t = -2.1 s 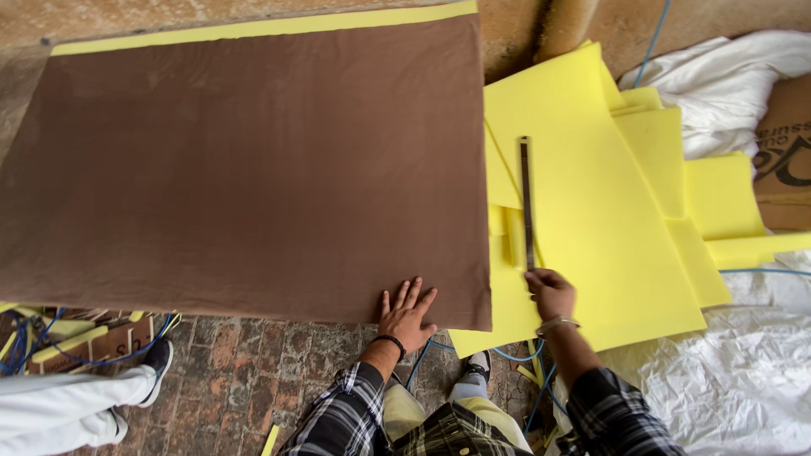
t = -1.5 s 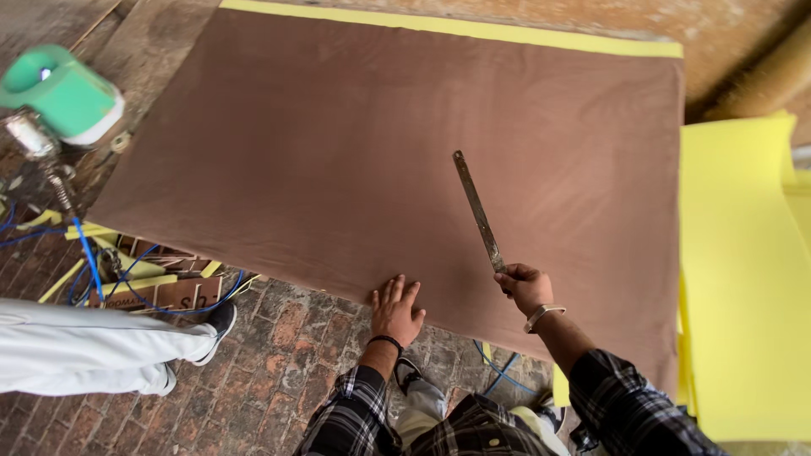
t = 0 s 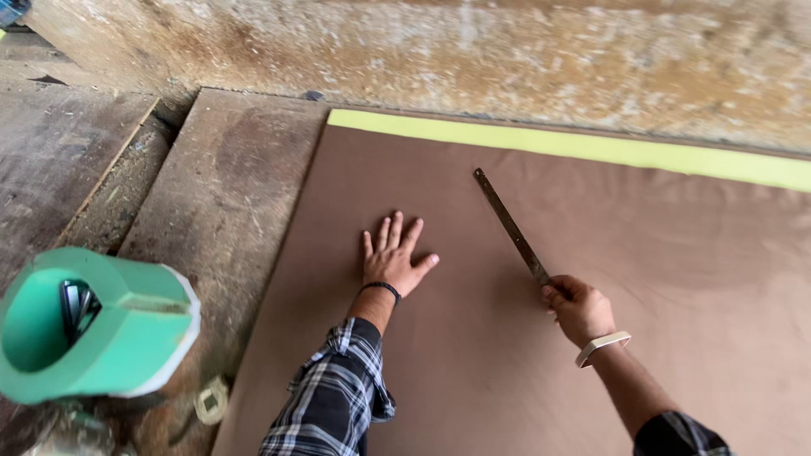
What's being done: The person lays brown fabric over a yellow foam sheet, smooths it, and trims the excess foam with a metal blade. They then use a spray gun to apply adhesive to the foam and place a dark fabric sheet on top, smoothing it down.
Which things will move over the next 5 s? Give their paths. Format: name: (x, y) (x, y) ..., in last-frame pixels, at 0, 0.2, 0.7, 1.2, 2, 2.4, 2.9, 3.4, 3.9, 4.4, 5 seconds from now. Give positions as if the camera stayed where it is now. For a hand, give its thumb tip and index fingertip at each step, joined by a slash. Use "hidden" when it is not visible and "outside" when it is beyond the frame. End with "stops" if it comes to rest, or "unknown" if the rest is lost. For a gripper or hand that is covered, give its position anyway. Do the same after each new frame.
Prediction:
long metal blade: (512, 228) (460, 185) (394, 130) (391, 131) (477, 149) (517, 155) (595, 159) (700, 171) (791, 189) (733, 178) (752, 187)
left hand: (436, 260)/(418, 219) (393, 200)/(371, 167) (376, 157)/(340, 127) (375, 153)/(338, 126) (464, 208)/(427, 174) (587, 231)/(545, 185) (564, 224)/(533, 182) (551, 223)/(524, 182) (691, 279)/(648, 234) outside outside
right hand: (546, 289)/(545, 287) (512, 221)/(509, 218) (445, 139)/(447, 134) (438, 139)/(444, 140) (543, 154)/(540, 153) (604, 160)/(594, 157) (684, 169)/(669, 163) (790, 183)/(777, 179) outside outside/(795, 186) outside

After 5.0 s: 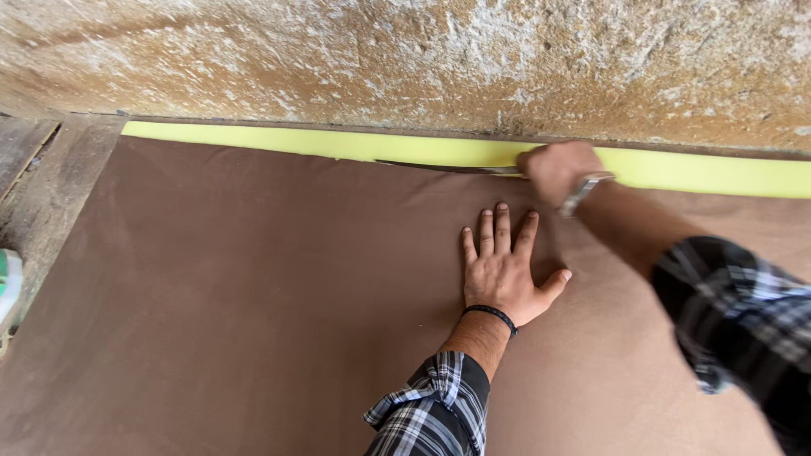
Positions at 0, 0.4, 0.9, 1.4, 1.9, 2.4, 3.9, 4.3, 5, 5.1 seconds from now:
long metal blade: (454, 168) (505, 176) (674, 192) outside outside outside hidden outside outside outside
long yellow foam strip: (456, 152) (456, 152) (456, 152) (456, 152) (456, 152) (456, 152) outside outside hidden hidden
left hand: (564, 275)/(528, 212) (565, 275)/(530, 212) (559, 279)/(528, 217) (557, 282)/(526, 222) (554, 282)/(527, 220) (556, 281)/(526, 221) (559, 314)/(552, 254) outside outside outside
right hand: (536, 176)/(532, 173) (603, 186)/(595, 179) outside/(798, 201) outside outside outside outside outside outside outside

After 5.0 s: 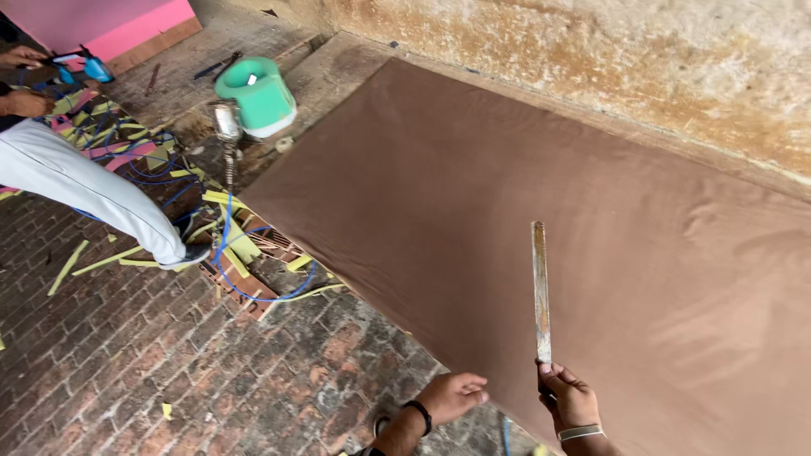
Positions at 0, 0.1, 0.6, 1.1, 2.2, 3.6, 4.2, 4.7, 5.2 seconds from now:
long metal blade: (541, 294) (501, 281) (383, 237) (342, 184) (310, 112) stops
brown fabric with dark backing: (558, 253) (558, 253) (558, 253) (558, 253) (460, 229) (461, 212) (516, 226) (531, 262) (578, 293)
left hand: (485, 395)/(483, 384) (467, 371)/(467, 365) (388, 319)/(388, 316) (338, 246)/(343, 243) (287, 209)/(283, 202) (310, 210)/(313, 208) (428, 294)/(438, 291) (465, 351)/(471, 347) (594, 426)/(601, 420)
right hand: (547, 367)/(543, 365) (509, 354)/(504, 352) (407, 312)/(402, 310) (362, 252)/(361, 249) (354, 260)/(357, 262) (372, 264)/(372, 266) (484, 266)/(477, 270) (517, 258)/(519, 258) (680, 313)/(681, 304)

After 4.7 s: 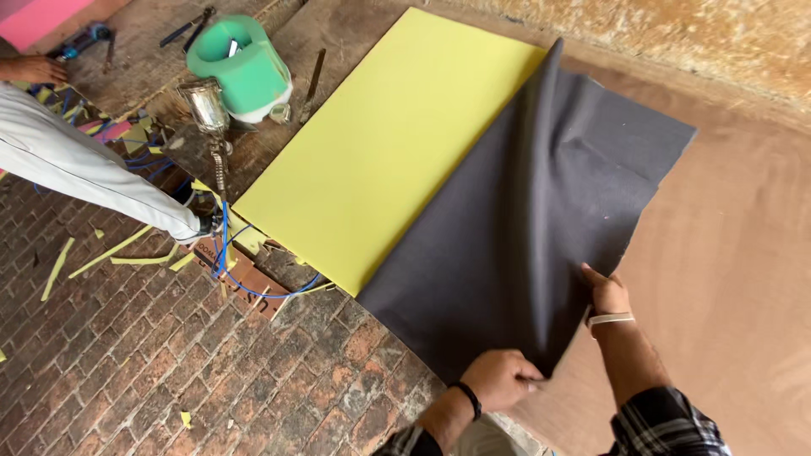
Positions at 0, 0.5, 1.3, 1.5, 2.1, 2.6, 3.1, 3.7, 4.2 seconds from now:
brown fabric with dark backing: (583, 253) (641, 288) (686, 283) (667, 270) stops
blue air hose: (222, 266) (222, 266) (222, 266) (222, 266) (222, 266) (222, 266) (222, 266) (222, 266) (238, 285)
left hand: (538, 392)/(544, 385) outside (612, 417)/(608, 401) (598, 425)/(594, 410) (480, 383)/(479, 374) (386, 302)/(389, 294) (307, 228)/(304, 222) (258, 193)/(247, 192) (261, 209)/(253, 193)
right hand: (589, 266)/(587, 262) (799, 331)/(795, 316) (749, 347)/(744, 326) (679, 374)/(671, 349) (556, 351)/(552, 334) (491, 286)/(491, 280) (396, 224)/(398, 222) (335, 198)/(343, 201) (281, 198)/(298, 195)

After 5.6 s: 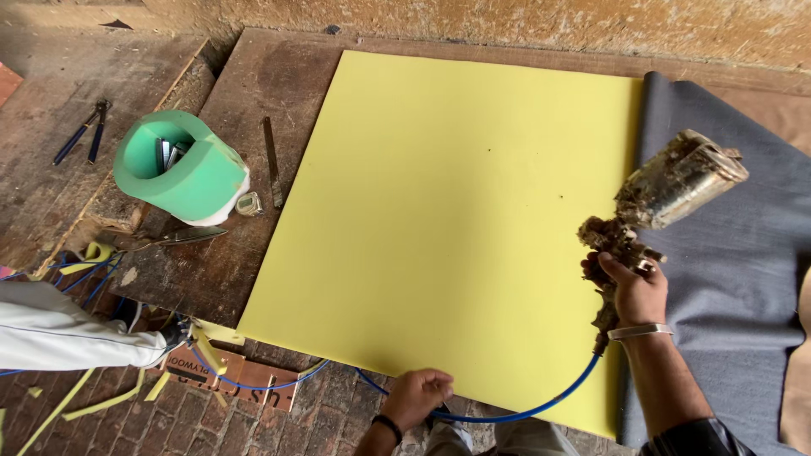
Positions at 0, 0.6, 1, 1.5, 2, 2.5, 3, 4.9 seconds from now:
metal spray gun: (640, 218) (664, 183) (632, 179) (586, 178) (568, 189) (619, 163) (721, 109) (389, 35)
blue air hose: (507, 418) (580, 381) (597, 356) (495, 372) (393, 389) (527, 384) (579, 348) (420, 281)
left hand: (450, 389)/(451, 384) (547, 221)/(538, 208) (502, 180)/(501, 181) (481, 175)/(478, 175) (352, 320)/(349, 331) (494, 403)/(483, 416) (480, 369)/(471, 379) (356, 349)/(354, 344)
right hand: (606, 253)/(611, 238) (628, 241)/(614, 242) (604, 246)/(596, 244) (582, 253)/(571, 252) (568, 236)/(559, 236) (592, 199)/(587, 199) (659, 155)/(664, 159) (392, 79)/(401, 78)

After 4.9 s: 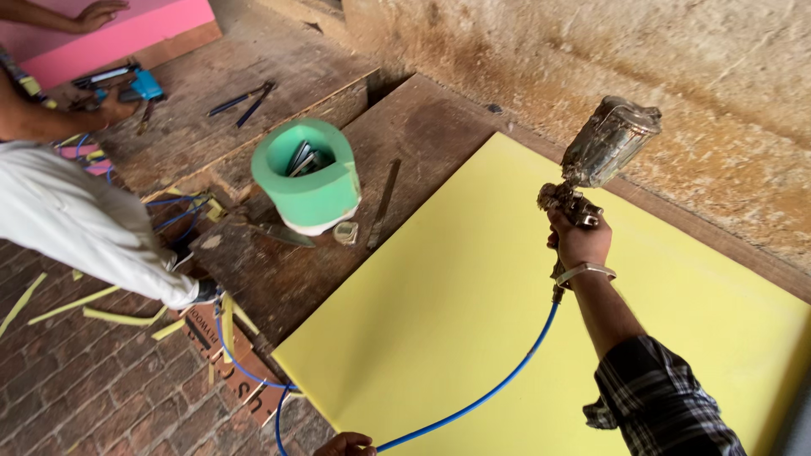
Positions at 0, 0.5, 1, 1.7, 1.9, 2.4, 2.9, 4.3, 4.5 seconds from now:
metal spray gun: (583, 181) (474, 251) (400, 321) outside outside outside outside (491, 305) (449, 343)
blue air hose: (469, 408) outside outside outside outside outside outside outside outside
left hand: (370, 448)/(371, 438) outside outside outside outside outside outside outside outside
right hand: (552, 210)/(562, 212) (463, 294)/(470, 292) (399, 377)/(399, 346) outside outside outside outside (478, 348)/(482, 332) (442, 398)/(448, 365)

